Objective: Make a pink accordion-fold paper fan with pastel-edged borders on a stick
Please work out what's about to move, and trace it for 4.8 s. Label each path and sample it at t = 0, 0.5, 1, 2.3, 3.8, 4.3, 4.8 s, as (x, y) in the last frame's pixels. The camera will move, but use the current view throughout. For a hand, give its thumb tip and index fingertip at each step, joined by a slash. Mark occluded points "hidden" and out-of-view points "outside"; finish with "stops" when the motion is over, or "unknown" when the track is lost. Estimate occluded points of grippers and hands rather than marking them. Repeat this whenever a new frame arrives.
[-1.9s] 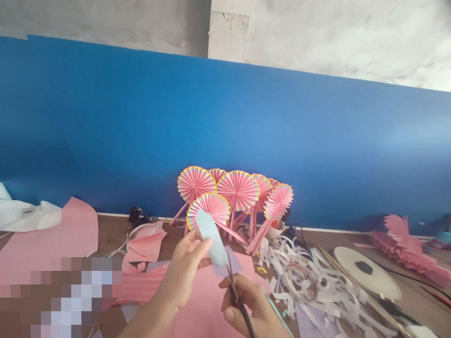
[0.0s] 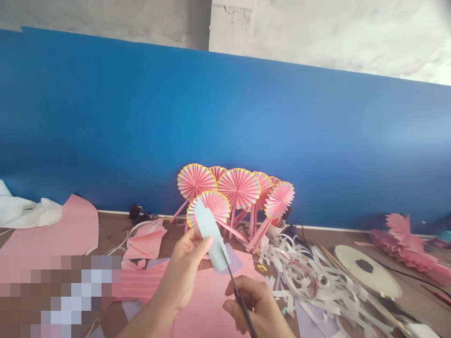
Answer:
black-handled scissors: (235, 289) (237, 289) (238, 289) (239, 292) (242, 293) (243, 291) (244, 275)
light blue paper piece: (211, 236) (217, 243) (219, 243) (224, 254) (229, 258) (230, 259) (220, 250)
left hand: (215, 235)/(216, 239) (223, 240)/(223, 244) (223, 242)/(223, 246) (229, 251)/(231, 252) (237, 261)/(236, 264) (237, 265)/(234, 267) (224, 243)/(223, 249)
right hand: (219, 303)/(225, 299) (220, 304)/(224, 296) (220, 299)/(226, 297) (219, 298)/(227, 295) (223, 290)/(227, 290) (228, 292)/(229, 287) (231, 279)/(231, 275)

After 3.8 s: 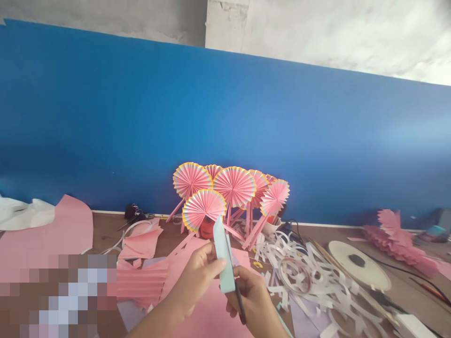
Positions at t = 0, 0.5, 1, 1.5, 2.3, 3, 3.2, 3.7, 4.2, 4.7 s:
black-handled scissors: (237, 289) (237, 288) (238, 272) (231, 296) (230, 294) (230, 293) (230, 293) (231, 292) (231, 290) (231, 288)
light blue paper piece: (223, 255) (225, 257) (215, 247) (203, 234) (204, 236) (204, 236) (204, 236) (204, 236) (206, 241) (210, 243)
left hand: (231, 259)/(230, 262) (231, 262)/(229, 265) (218, 241)/(218, 247) (208, 231)/(207, 237) (209, 232)/(208, 239) (208, 231)/(208, 237) (208, 231)/(208, 236) (208, 231)/(208, 237) (212, 234)/(213, 242) (214, 236)/(214, 246)
right hand: (218, 287)/(222, 287) (223, 288)/(224, 284) (226, 276)/(227, 272) (222, 329)/(215, 295) (219, 315)/(217, 299) (219, 309)/(219, 299) (218, 306)/(220, 298) (217, 305)/(221, 300) stops

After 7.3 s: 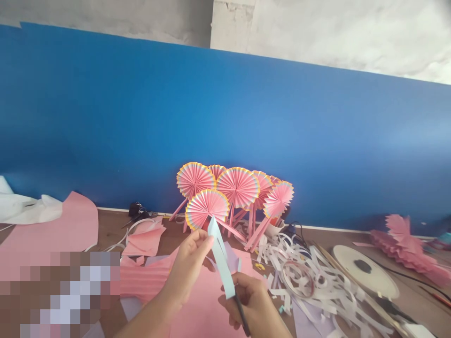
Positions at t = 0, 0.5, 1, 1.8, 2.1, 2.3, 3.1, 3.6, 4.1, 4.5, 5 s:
black-handled scissors: (236, 296) (235, 292) (236, 292) (235, 289) (235, 288) (235, 288) (257, 283) (255, 272) (244, 291) (239, 288) (240, 286)
light blue paper piece: (220, 253) (221, 259) (226, 266) (225, 265) (224, 264) (224, 265) (243, 272) (240, 287) (224, 261) (227, 266) (228, 276)
left hand: (217, 237)/(215, 247) (221, 242)/(214, 254) (227, 250)/(220, 262) (225, 247)/(217, 259) (224, 247)/(216, 259) (224, 247)/(217, 260) (232, 278)/(237, 290) (239, 277)/(234, 282) (219, 239)/(220, 247) (223, 245)/(223, 254) (230, 255)/(228, 265)
right hand: (216, 300)/(223, 298) (220, 305)/(222, 295) (225, 305)/(223, 290) (223, 306)/(223, 293) (223, 305)/(225, 295) (221, 306)/(224, 296) (234, 280)/(241, 267) (239, 276)/(244, 267) (239, 310)/(234, 300) (229, 302)/(230, 297) (228, 295)/(228, 295)

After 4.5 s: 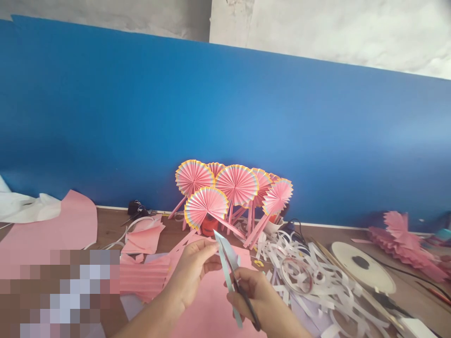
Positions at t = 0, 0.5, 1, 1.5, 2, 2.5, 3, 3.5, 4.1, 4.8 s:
black-handled scissors: (237, 284) (238, 282) (239, 284) (239, 286) (238, 285) (238, 285) (238, 287) (238, 279) (284, 282) (280, 278)
light blue paper piece: (225, 263) (227, 273) (231, 270) (229, 270) (230, 271) (229, 268) (229, 271) (230, 277) (227, 300) (213, 309)
left hand: (222, 242)/(222, 251) (228, 251)/(227, 262) (228, 253)/(222, 261) (224, 251)/(222, 259) (224, 249)/(223, 255) (225, 249)/(221, 256) (223, 249)/(221, 257) (226, 255)/(221, 262) (229, 272)/(227, 275) (218, 302)/(209, 306)
right hand: (227, 298)/(229, 293) (226, 291)/(227, 291) (228, 296)/(226, 292) (230, 299)/(224, 289) (229, 296)/(226, 294) (231, 298)/(232, 299) (227, 297)/(229, 296) (230, 285)/(229, 284) (290, 288)/(284, 268) (298, 272)/(286, 264)

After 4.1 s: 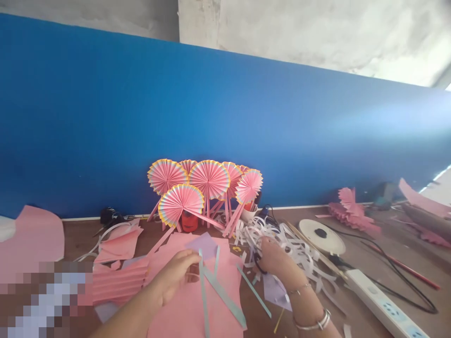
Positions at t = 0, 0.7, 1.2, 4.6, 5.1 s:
light blue paper piece: (203, 286) (192, 298) hidden hidden hidden
thin roll of white tape: hidden hidden hidden (343, 183) (275, 207)
left hand: (205, 261)/(203, 264) (196, 291)/(188, 296) unknown
right hand: (263, 265)/(259, 249) (269, 250)/(260, 246) (218, 309)/(204, 288) (339, 179)/(333, 182) (286, 193)/(287, 195)

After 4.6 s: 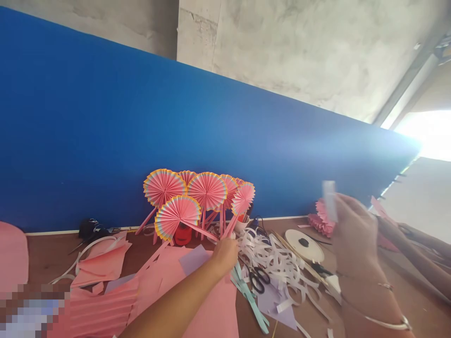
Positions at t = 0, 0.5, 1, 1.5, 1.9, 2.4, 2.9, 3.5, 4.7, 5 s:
thin roll of white tape: (329, 201) (273, 220) (257, 230) (199, 252) (197, 250) (192, 247) (209, 245) (218, 262) (230, 256) hidden
strip of white tape: hidden hidden hidden hidden hidden hidden (184, 250) (178, 285) hidden hidden
left hand: (251, 251)/(249, 240) (261, 207)/(268, 196) (244, 225)/(243, 224) (183, 251)/(186, 240) (182, 260)/(183, 242) (175, 251)/(176, 255) (157, 239)/(157, 245) (130, 286)/(125, 281) unknown
right hand: (324, 197)/(318, 198) (282, 207)/(281, 208) (265, 218)/(265, 219) (206, 243)/(204, 234) (203, 244)/(202, 233) (194, 266)/(196, 237) (207, 262)/(208, 270) (224, 275)/(215, 280) (240, 266)/(239, 279) (249, 252)/(246, 243)

